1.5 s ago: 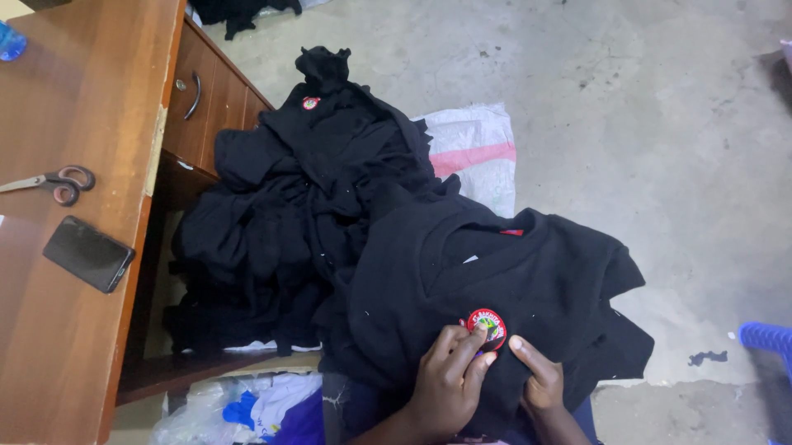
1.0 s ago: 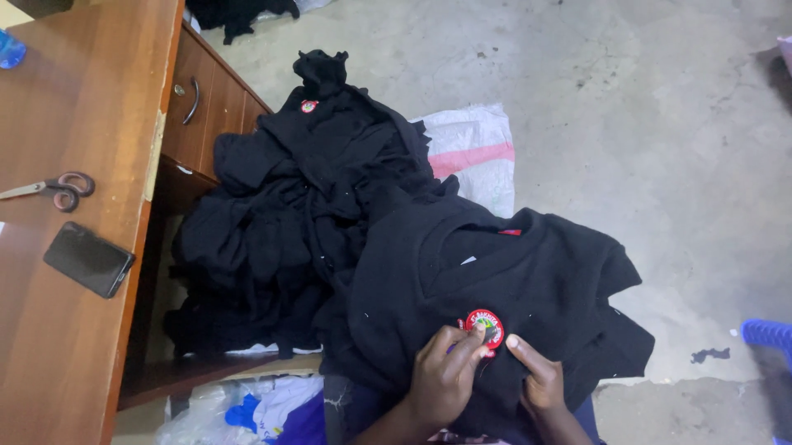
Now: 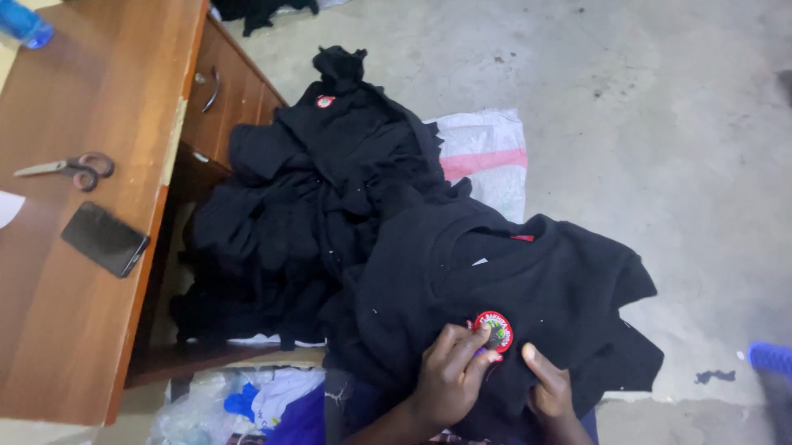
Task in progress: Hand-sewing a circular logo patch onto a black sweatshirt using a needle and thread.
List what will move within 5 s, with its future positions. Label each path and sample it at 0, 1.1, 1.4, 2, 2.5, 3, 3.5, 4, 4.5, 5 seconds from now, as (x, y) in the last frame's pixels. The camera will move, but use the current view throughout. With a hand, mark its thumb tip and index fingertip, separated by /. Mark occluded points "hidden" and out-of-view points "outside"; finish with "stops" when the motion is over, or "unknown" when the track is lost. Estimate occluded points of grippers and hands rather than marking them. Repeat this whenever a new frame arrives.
purple thread snips: (484, 346) (453, 318) (453, 318) (454, 315) stops
left hand: (494, 351)/(488, 330) (462, 328)/(471, 310) (462, 328)/(471, 310) (461, 329)/(472, 310) (460, 327)/(473, 311) (462, 326)/(474, 310) (462, 326)/(475, 309) (466, 328)/(478, 312) (467, 315)/(477, 315) (466, 314)/(479, 316)
right hand: (523, 362)/(523, 343) (526, 362)/(508, 363) (525, 362)/(505, 364) (528, 365)/(511, 372) (529, 365)/(510, 376) (527, 365)/(513, 369) (529, 364)/(514, 378) (529, 364)/(506, 365) (526, 367)/(522, 368) (526, 366)/(515, 368)

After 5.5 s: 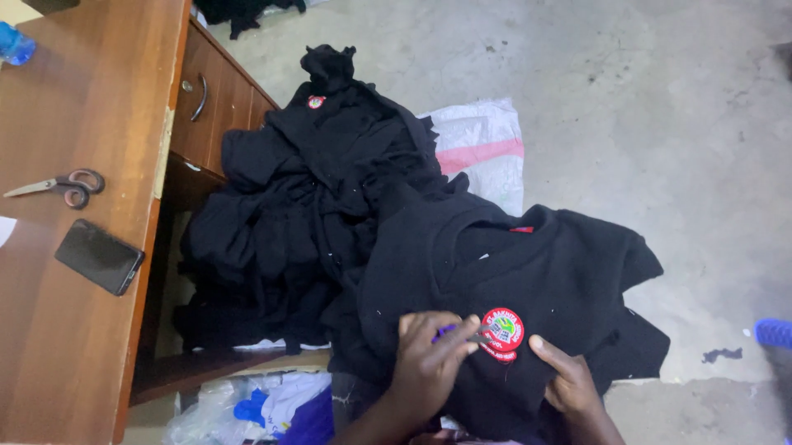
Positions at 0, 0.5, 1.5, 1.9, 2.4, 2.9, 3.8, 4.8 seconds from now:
purple thread snips: (460, 333) (466, 359) (471, 357) (468, 362) (465, 362) (468, 355) (483, 367) (481, 363)
left hand: (475, 345)/(477, 322) (480, 364)/(485, 350) (482, 362)/(487, 346) (484, 369)/(490, 355) (485, 368)/(487, 353) (479, 360)/(483, 347) (485, 367)/(494, 355) (492, 371)/(494, 352)
right hand: (535, 340)/(518, 334) (524, 358)/(510, 346) (531, 376)/(523, 319) (520, 377)/(529, 335) (522, 381)/(528, 328) (505, 378)/(522, 320) (504, 373)/(525, 320) (512, 382)/(511, 336)

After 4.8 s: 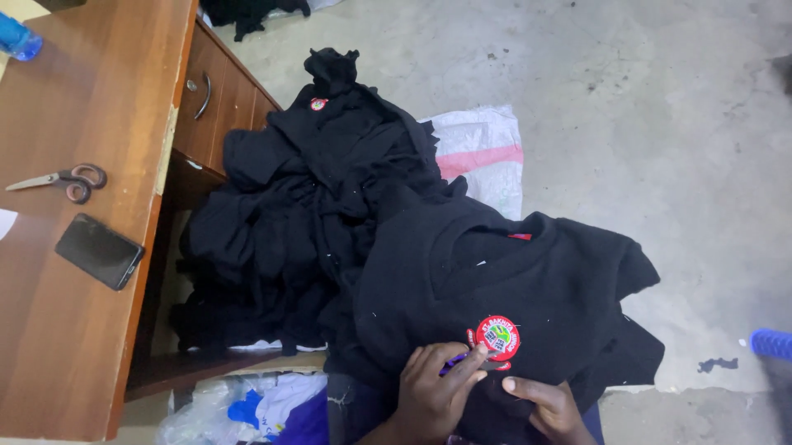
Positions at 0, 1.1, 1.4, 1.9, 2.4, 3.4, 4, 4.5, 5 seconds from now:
purple thread snips: (473, 362) hidden hidden (474, 332) (473, 330) (470, 332) (472, 333) (473, 336) (481, 334)
left hand: (483, 370)/(485, 351) (489, 340)/(494, 317) (471, 355)/(495, 335) (478, 341)/(469, 300) (471, 336)/(475, 312) (468, 338)/(468, 311) (470, 338)/(474, 316) (470, 339)/(474, 317) (477, 342)/(480, 319)
right hand: (504, 382)/(504, 337) (498, 373)/(492, 363) (496, 375)/(497, 325) (510, 362)/(495, 350) (507, 367)/(509, 328) (513, 372)/(494, 352) (514, 371)/(497, 365) (513, 370)/(498, 362) (507, 360)/(499, 340)

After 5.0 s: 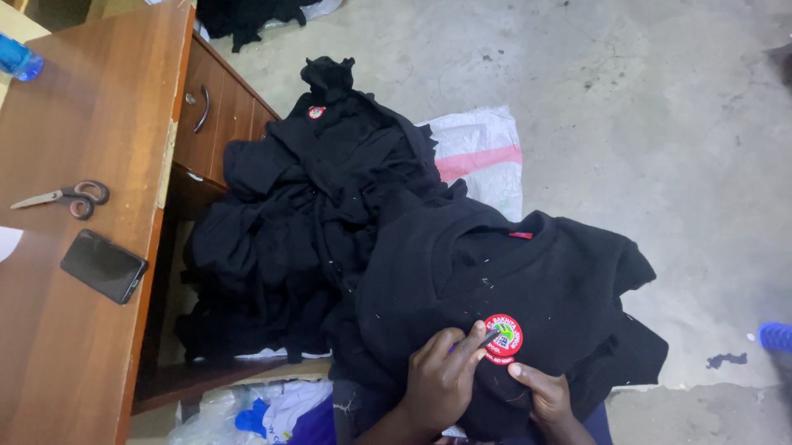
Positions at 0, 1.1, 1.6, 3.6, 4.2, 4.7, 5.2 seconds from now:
purple thread snips: (483, 341) (484, 338) (482, 338) hidden (309, 264) (322, 308) (360, 433)
black sweatshirt with red logo: (507, 305) (507, 305) (508, 305) hidden (488, 294) (633, 306) (633, 306)
black sweatshirt with red logo: hidden hidden hidden (232, 282) (287, 253) (233, 250) (400, 323)
left hand: (480, 349)/(481, 326) (478, 344)/(480, 321) (478, 341)/(482, 320) (400, 318)/(420, 295) (322, 252)/(316, 266) (341, 330)/(334, 271) (398, 417)/(403, 403)

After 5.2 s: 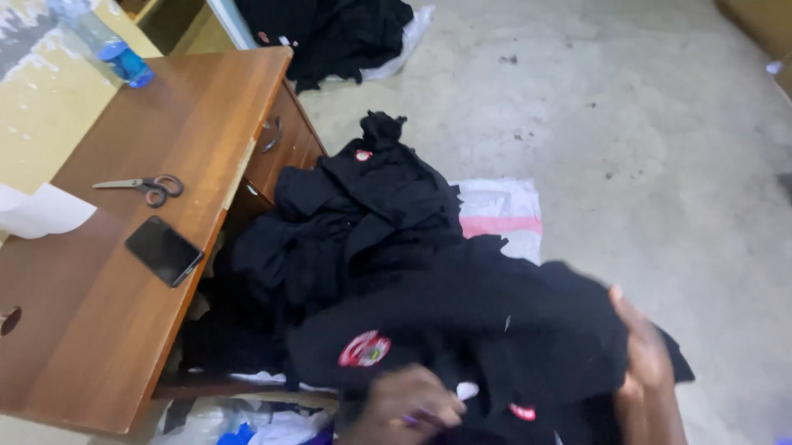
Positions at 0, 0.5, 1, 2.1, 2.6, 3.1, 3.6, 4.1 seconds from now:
purple thread snips: (418, 420) (405, 367) (558, 439) (469, 405) (497, 383) (501, 365) (511, 367) (505, 357)
black sweatshirt with red logo: (464, 328) (458, 292) (483, 316) (512, 309) (495, 317) stops
left hand: (455, 411)/(459, 399) (401, 358)/(415, 336) outside/(565, 443) (468, 391)/(486, 368) (506, 402)/(515, 366) (505, 373)/(506, 345) (511, 375)/(513, 351) (505, 367)/(507, 342)
right hand: (610, 288)/(581, 291) (588, 273)/(586, 269) (568, 406)/(550, 392) (601, 422)/(582, 393) (538, 400)/(544, 368) (544, 391)/(548, 364) (540, 382)/(547, 366) (554, 372)/(550, 367)

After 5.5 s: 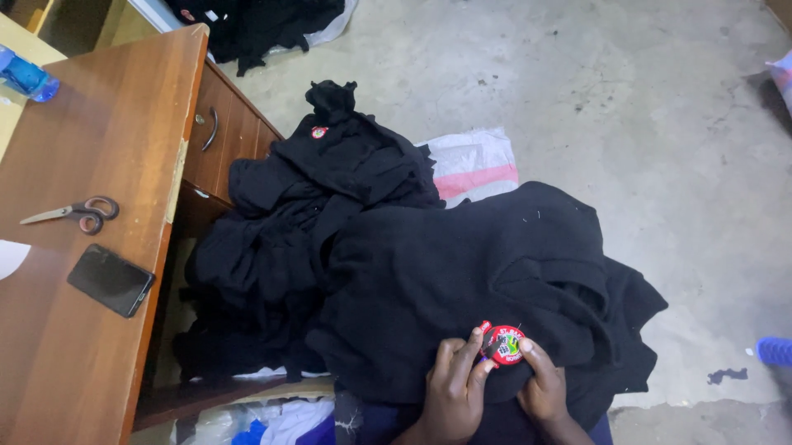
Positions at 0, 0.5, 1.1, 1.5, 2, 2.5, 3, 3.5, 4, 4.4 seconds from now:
purple thread snips: (486, 349) (486, 348) (487, 350) (490, 349) (480, 348) (480, 346) (478, 341) (461, 338) (462, 337) (463, 331)
left hand: (485, 363)/(477, 331) (484, 363)/(478, 330) (488, 364)/(477, 334) (489, 358)/(483, 332) (478, 356)/(467, 331) (481, 356)/(470, 332) (478, 353)/(471, 330) (466, 338)/(475, 323) (464, 341)/(475, 324) (462, 330)/(474, 324)
right hand: (507, 368)/(522, 343) (505, 370)/(524, 343) (507, 367)/(528, 340) (509, 370)/(527, 343) (529, 344)/(524, 336) (505, 369)/(535, 338) (515, 357)/(532, 333) (536, 328)/(511, 320) stops

